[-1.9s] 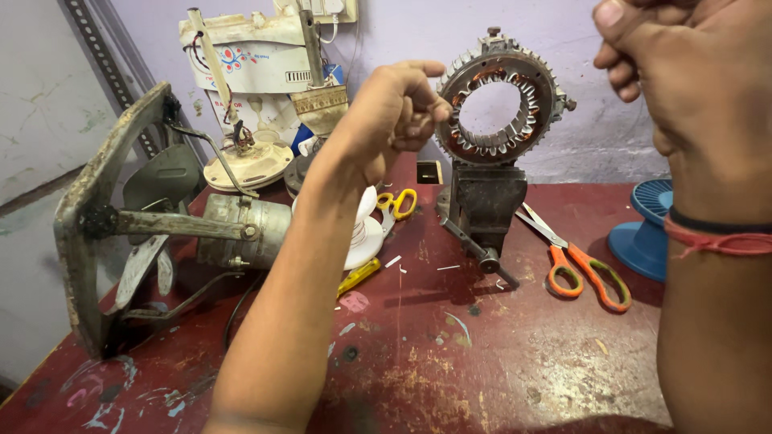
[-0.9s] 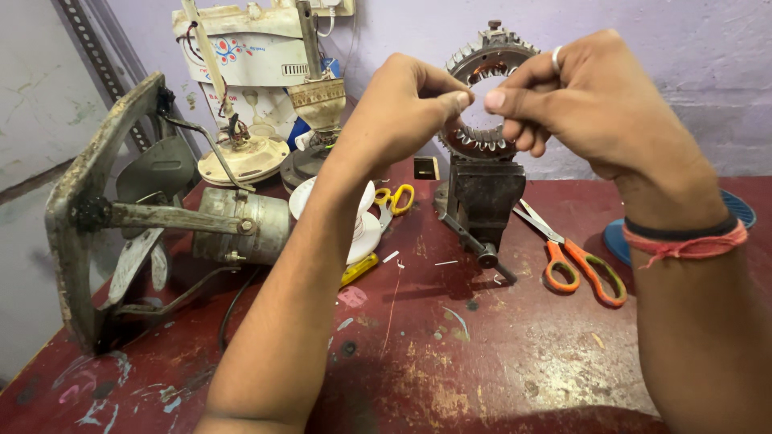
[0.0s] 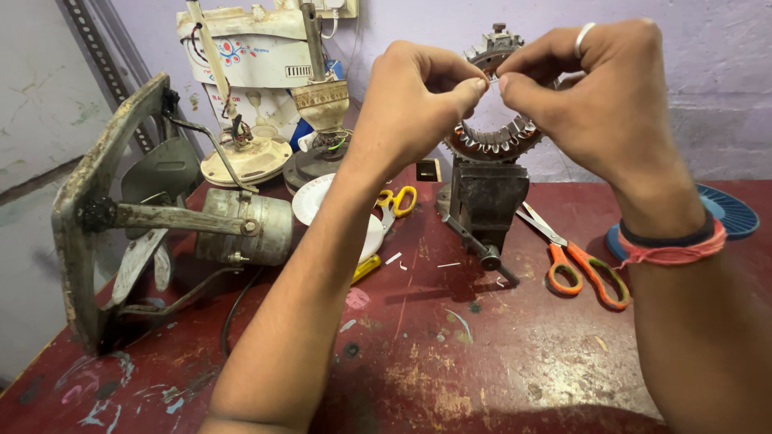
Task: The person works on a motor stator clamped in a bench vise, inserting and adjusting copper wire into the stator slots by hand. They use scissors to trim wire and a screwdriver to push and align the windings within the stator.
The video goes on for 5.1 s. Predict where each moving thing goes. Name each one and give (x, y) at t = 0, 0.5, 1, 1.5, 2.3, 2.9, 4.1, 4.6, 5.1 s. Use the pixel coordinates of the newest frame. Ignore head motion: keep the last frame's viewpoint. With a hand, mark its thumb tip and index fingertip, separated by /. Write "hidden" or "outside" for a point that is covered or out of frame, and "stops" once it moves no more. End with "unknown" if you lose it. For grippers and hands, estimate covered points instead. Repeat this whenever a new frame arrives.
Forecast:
thin copper wire: (492, 80) (496, 87) (498, 84) (495, 90) (496, 92) (494, 98) (490, 108) (497, 102) (497, 102)
left hand: (479, 82)/(479, 85) (481, 82)/(485, 90) (485, 85)/(492, 93) (484, 94)/(492, 99) (492, 95)/(489, 104) (495, 101)/(488, 109) (481, 112)/(478, 115) (482, 104)/(484, 99) (483, 102)/(485, 98)
right hand: (509, 76)/(503, 68) (506, 87)/(508, 86) (507, 85)/(514, 81) (508, 82)/(513, 86) (511, 86)/(505, 83) (507, 94)/(500, 87) (500, 109)/(500, 94) (509, 99)/(502, 87) (512, 99)/(509, 94)

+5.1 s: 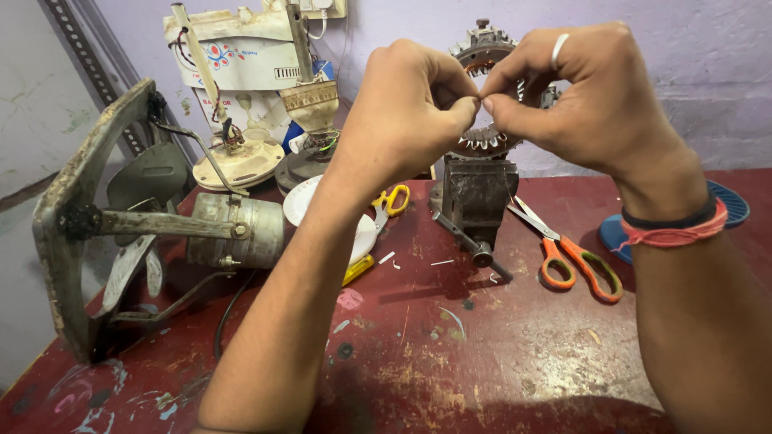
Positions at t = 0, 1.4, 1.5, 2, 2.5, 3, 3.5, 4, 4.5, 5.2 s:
thin copper wire: (481, 100) (469, 83) (469, 81) (467, 91) (488, 80) (509, 40) (502, 151) (533, 215) (541, 92) (495, 51)
left hand: (467, 100)/(470, 95) (455, 86)/(455, 92) (457, 85)/(458, 83) (454, 90)/(458, 100) (460, 99)/(457, 103) (453, 72)/(449, 84) (464, 165)/(459, 165) (506, 94)/(524, 58) (526, 111)/(535, 90) (432, 35)/(465, 72)
right hand: (496, 97)/(493, 91) (490, 84)/(482, 70) (493, 83)/(480, 69) (485, 94)/(484, 91) (520, 49)/(516, 51) outside/(565, 5) (537, 135)/(530, 145) (542, 217)/(532, 226) (550, 85)/(549, 95) (500, 51)/(506, 47)

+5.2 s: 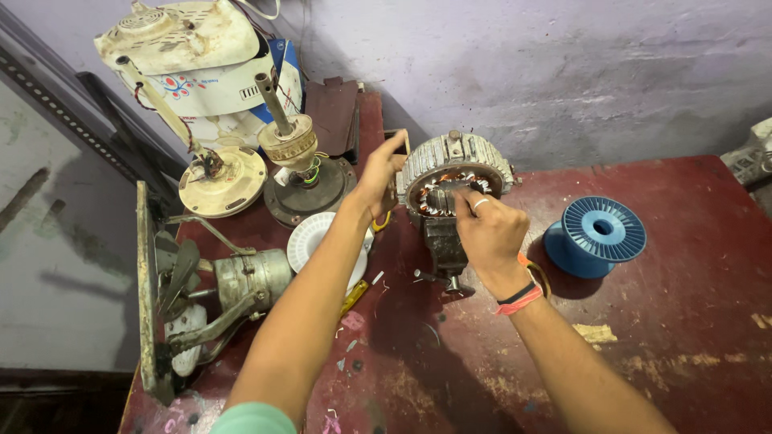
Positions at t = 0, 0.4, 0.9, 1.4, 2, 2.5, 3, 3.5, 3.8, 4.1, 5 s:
thin copper wire: (452, 193) (446, 189) (447, 216) (446, 216) (465, 208) (466, 212) (466, 216) (465, 222) (469, 223) stops
left hand: (402, 134)/(432, 166) (423, 139)/(445, 168) (419, 142)/(441, 168) (408, 145)/(433, 176) (410, 145)/(437, 176) (418, 144)/(439, 167) (419, 148)/(442, 166) (418, 156)/(437, 172) (422, 165)/(432, 175) (423, 170)/(433, 181) (414, 172)/(429, 180)
right hand: (456, 193)/(461, 191) (457, 192)/(465, 187) (448, 222)/(455, 217) (448, 221)/(453, 218) (470, 211)/(468, 222) (469, 217)/(470, 235) (468, 220)/(466, 237) (470, 230)/(466, 242) (472, 232)/(467, 243) (470, 233)/(466, 243) (472, 236)/(465, 250)

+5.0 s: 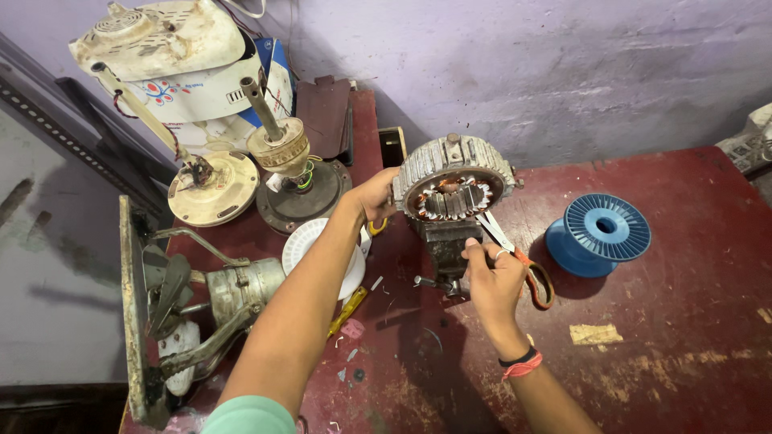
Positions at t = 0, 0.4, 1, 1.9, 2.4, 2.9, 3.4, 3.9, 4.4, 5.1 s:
thin copper wire: (467, 229) (467, 234) (467, 215) (467, 219) (468, 223) (475, 270) (489, 290) (484, 267) (460, 218) (463, 219)
left hand: (407, 172)/(424, 179) (410, 166)/(428, 178) (397, 217)/(413, 183) (456, 225)/(448, 188) stops
right hand: (471, 241)/(464, 255) (471, 252)/(466, 263) (467, 218)/(473, 176) (475, 220)/(485, 177) (475, 226)/(479, 224) (488, 318)/(487, 319) (528, 358)/(526, 359) (518, 320)/(520, 333) (464, 219)/(469, 177) (470, 219)/(468, 180)

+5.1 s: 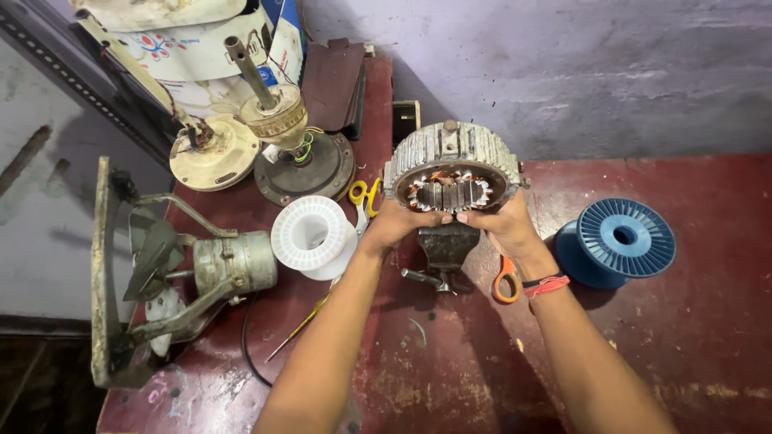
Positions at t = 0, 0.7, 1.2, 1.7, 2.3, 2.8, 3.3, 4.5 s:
thin copper wire: (455, 216) (454, 220) (456, 214) (464, 213) (454, 210) (446, 211) (478, 234) (466, 241)
left hand: (443, 220)/(443, 179) (446, 225)/(441, 182) (445, 219)/(435, 170) (447, 219)/(439, 174) (444, 215)/(441, 177) (442, 213)/(441, 177) (411, 227)/(384, 199) (462, 269)/(460, 258)
right hand: (460, 217)/(466, 174) (459, 222)/(466, 178) (506, 193)/(471, 165) (478, 214)/(461, 177) (457, 214)/(455, 181) (455, 212)/(452, 182) (486, 257)/(501, 241) (472, 225)/(477, 218)

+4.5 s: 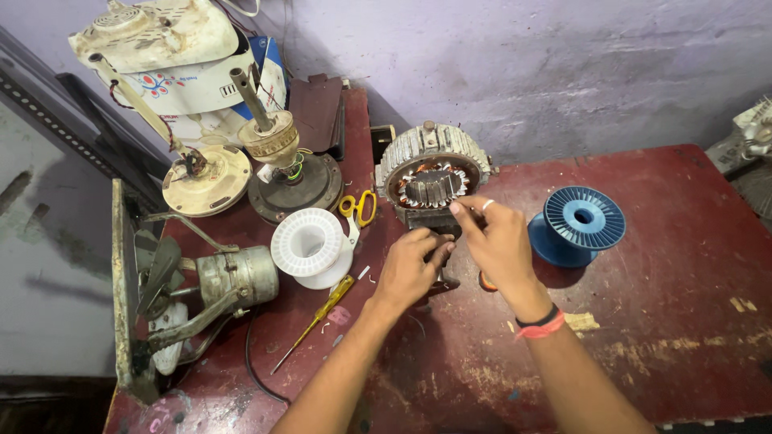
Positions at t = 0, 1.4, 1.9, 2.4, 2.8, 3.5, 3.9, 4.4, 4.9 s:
thin copper wire: (452, 223) (451, 194) (444, 182) (438, 207) (453, 205) (430, 213) (429, 213) (447, 209) (448, 211)
left hand: (452, 248)/(448, 240) (384, 220)/(393, 216) (382, 122)/(418, 157) (394, 132)/(418, 152) (394, 129)/(422, 151) (393, 125)/(421, 153) (392, 128)/(420, 161) (398, 130)/(423, 154) (404, 133)/(426, 156)
right hand: (456, 206)/(460, 202) (451, 192)/(456, 201) (441, 188)/(447, 194) (439, 221)/(447, 212) (458, 212)/(455, 218) (431, 218)/(432, 220) (429, 217)/(433, 218) (448, 212)/(443, 221) (450, 218)/(446, 224)

